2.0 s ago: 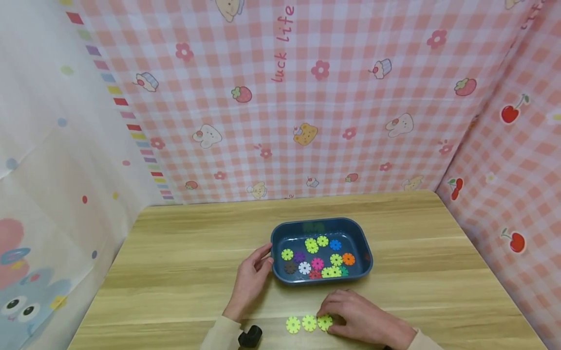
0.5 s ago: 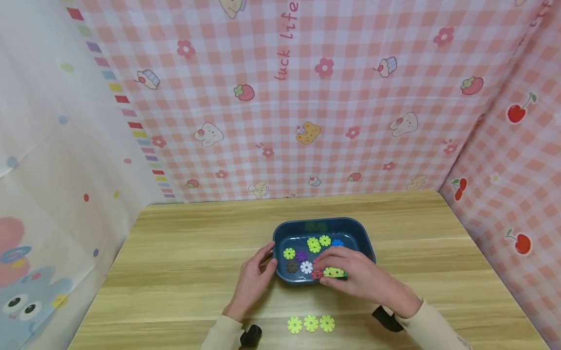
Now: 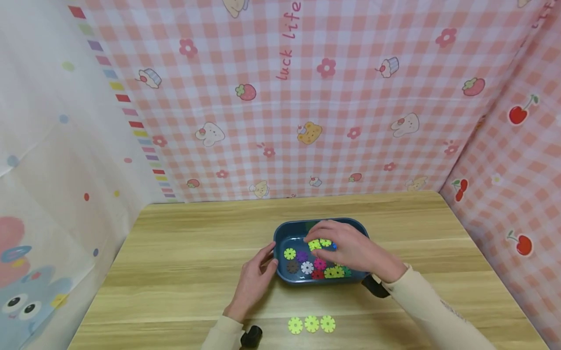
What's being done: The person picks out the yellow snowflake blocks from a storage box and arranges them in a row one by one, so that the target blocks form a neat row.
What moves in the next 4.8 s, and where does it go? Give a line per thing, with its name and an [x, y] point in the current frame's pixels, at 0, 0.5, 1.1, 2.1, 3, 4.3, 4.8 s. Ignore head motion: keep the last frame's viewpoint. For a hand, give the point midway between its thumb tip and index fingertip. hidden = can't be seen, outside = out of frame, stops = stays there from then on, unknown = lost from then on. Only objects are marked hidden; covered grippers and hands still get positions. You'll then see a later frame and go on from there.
right hand: [305, 245] [295, 241] [291, 240] [287, 250] stops

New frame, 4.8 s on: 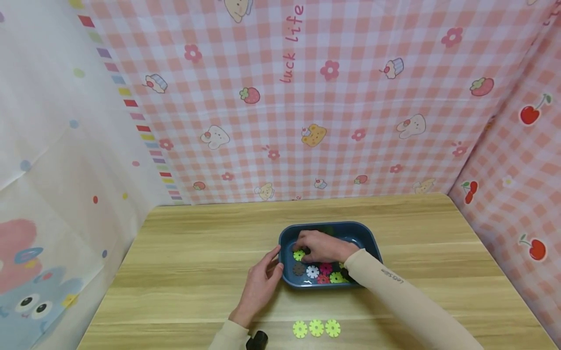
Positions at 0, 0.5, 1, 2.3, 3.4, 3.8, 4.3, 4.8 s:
yellow snowflake block: [299, 256] [300, 255] [302, 248] [316, 242] [330, 262] [338, 277] [348, 294] [351, 314]
right hand: [294, 253] [295, 253] [298, 246] [310, 241] [325, 260] [331, 273] [342, 291] [343, 309]

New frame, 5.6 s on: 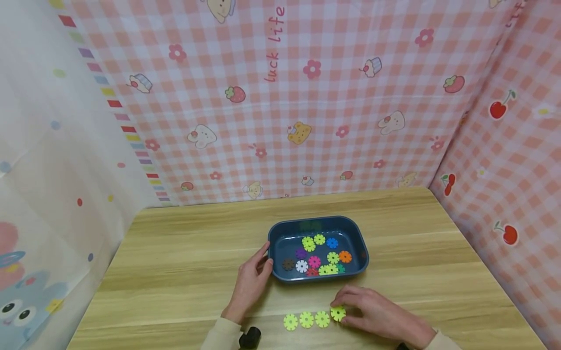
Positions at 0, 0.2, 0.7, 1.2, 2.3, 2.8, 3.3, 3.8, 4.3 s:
right hand: [330, 308] [329, 308] [329, 310] [330, 311] [330, 296] [325, 251] [312, 232] [302, 228] [302, 232]

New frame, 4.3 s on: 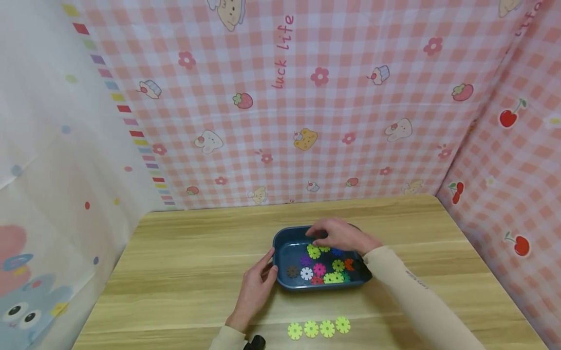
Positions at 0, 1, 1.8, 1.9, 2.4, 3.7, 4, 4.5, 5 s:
yellow snowflake block: [313, 249] [310, 251] [309, 256] [310, 256] [310, 256] [320, 245] [323, 247] [329, 256] [336, 270]
right hand: [307, 238] [307, 249] [305, 253] [304, 254] [305, 253] [315, 243] [318, 245] [324, 254] [330, 267]

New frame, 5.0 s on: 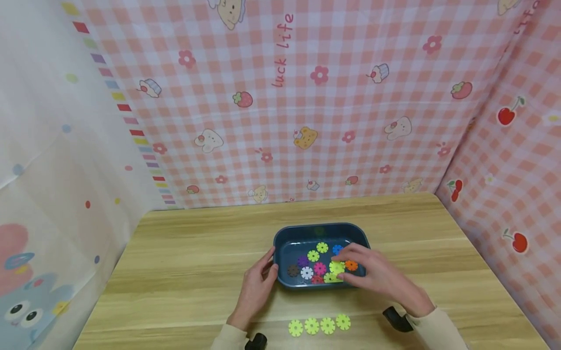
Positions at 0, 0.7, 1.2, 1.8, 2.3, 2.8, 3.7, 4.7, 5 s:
yellow snowflake block: [337, 267] [346, 286] [354, 298] [357, 312] [358, 316] stops
right hand: [331, 265] [340, 282] [347, 294] [349, 306] [350, 311] [348, 313] [348, 314] [344, 287] [339, 262]

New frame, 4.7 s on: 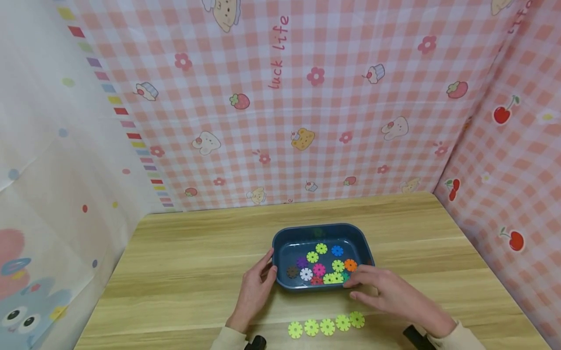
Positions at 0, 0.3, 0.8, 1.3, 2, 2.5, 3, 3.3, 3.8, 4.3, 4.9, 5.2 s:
right hand: [343, 288] [337, 263] [325, 243] [312, 239] [308, 244] [308, 250] [308, 253] [308, 255] [308, 256] [308, 254] [308, 247] [309, 245]

